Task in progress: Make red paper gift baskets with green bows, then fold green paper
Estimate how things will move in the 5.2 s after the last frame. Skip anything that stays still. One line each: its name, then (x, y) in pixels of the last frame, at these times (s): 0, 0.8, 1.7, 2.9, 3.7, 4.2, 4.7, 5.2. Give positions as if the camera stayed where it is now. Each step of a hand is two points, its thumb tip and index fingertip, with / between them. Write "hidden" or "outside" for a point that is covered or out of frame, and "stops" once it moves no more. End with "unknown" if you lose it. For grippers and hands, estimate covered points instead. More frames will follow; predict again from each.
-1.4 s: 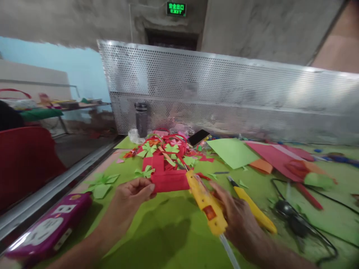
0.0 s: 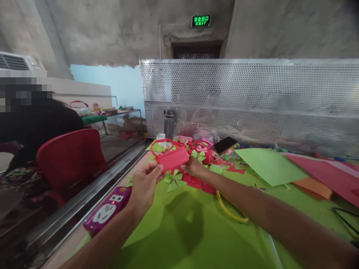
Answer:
red paper basket: (173, 158) (171, 156) (202, 179) (207, 184) stops
green paper bow: (174, 179) (176, 182) (213, 197) (213, 195) (215, 194) stops
left hand: (166, 165)/(163, 167) (162, 162)/(159, 165) (190, 187)/(185, 193) (192, 196)/(190, 204) (193, 201)/(191, 208) stops
right hand: (177, 165)/(178, 164) (175, 169)/(177, 171) (215, 193)/(221, 199) (216, 192)/(224, 200) (218, 190)/(225, 201) stops

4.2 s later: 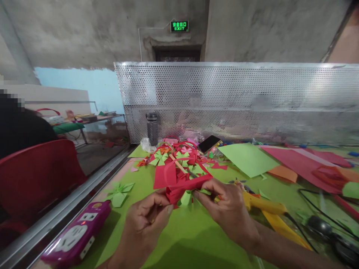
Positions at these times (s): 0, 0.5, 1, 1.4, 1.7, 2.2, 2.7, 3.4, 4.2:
left hand: (172, 206)/(170, 214) (173, 206)/(170, 215) (173, 206)/(171, 214) (173, 207)/(169, 215) (174, 207)/(170, 215) (172, 200)/(168, 208) (170, 197)/(168, 203) (174, 199)/(171, 206) (174, 199)/(171, 207)
right hand: (196, 191)/(203, 201) (197, 190)/(201, 200) (196, 191)/(202, 200) (195, 191)/(200, 197) (195, 190)/(197, 191) (196, 189)/(196, 175) (195, 189)/(195, 175) (195, 188)/(197, 189) (196, 190)/(195, 182)

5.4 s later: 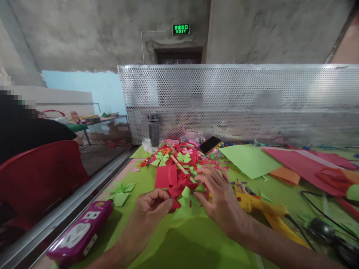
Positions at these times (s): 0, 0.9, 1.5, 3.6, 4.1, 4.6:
red paper basket: (185, 190) (184, 194) (181, 188) (151, 151) stops
green paper bow: (189, 194) (186, 193) (181, 185) (154, 150) stops
red paper basket with green bow: (184, 158) (184, 158) (184, 158) (183, 158) (183, 142) (189, 146)
left hand: (176, 199)/(172, 206) (171, 192)/(166, 195) (167, 189)/(162, 193) (138, 154)/(137, 156) (139, 156)/(139, 158) (143, 152)/(137, 156)
right hand: (197, 188)/(195, 183) (200, 187)/(194, 187) (201, 186)/(193, 182) (185, 146)/(187, 144) (187, 133)/(188, 131) (188, 127)/(189, 126)

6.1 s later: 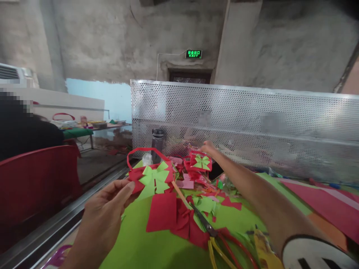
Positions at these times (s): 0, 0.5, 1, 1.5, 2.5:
red paper basket: (151, 178) (151, 176) (145, 172) stops
green paper bow: (154, 177) (155, 176) (149, 172) stops
green paper basket with orange bow: hidden hidden hidden (174, 166) (175, 156)
left hand: (140, 182)/(135, 184) (138, 182)/(133, 186) (131, 177)/(125, 179) (133, 177)/(127, 178) (133, 178)/(128, 180)
right hand: (196, 146)/(197, 142) (190, 164)/(188, 159) (174, 163)/(175, 160) (172, 155)/(173, 151) (173, 171)/(171, 166)

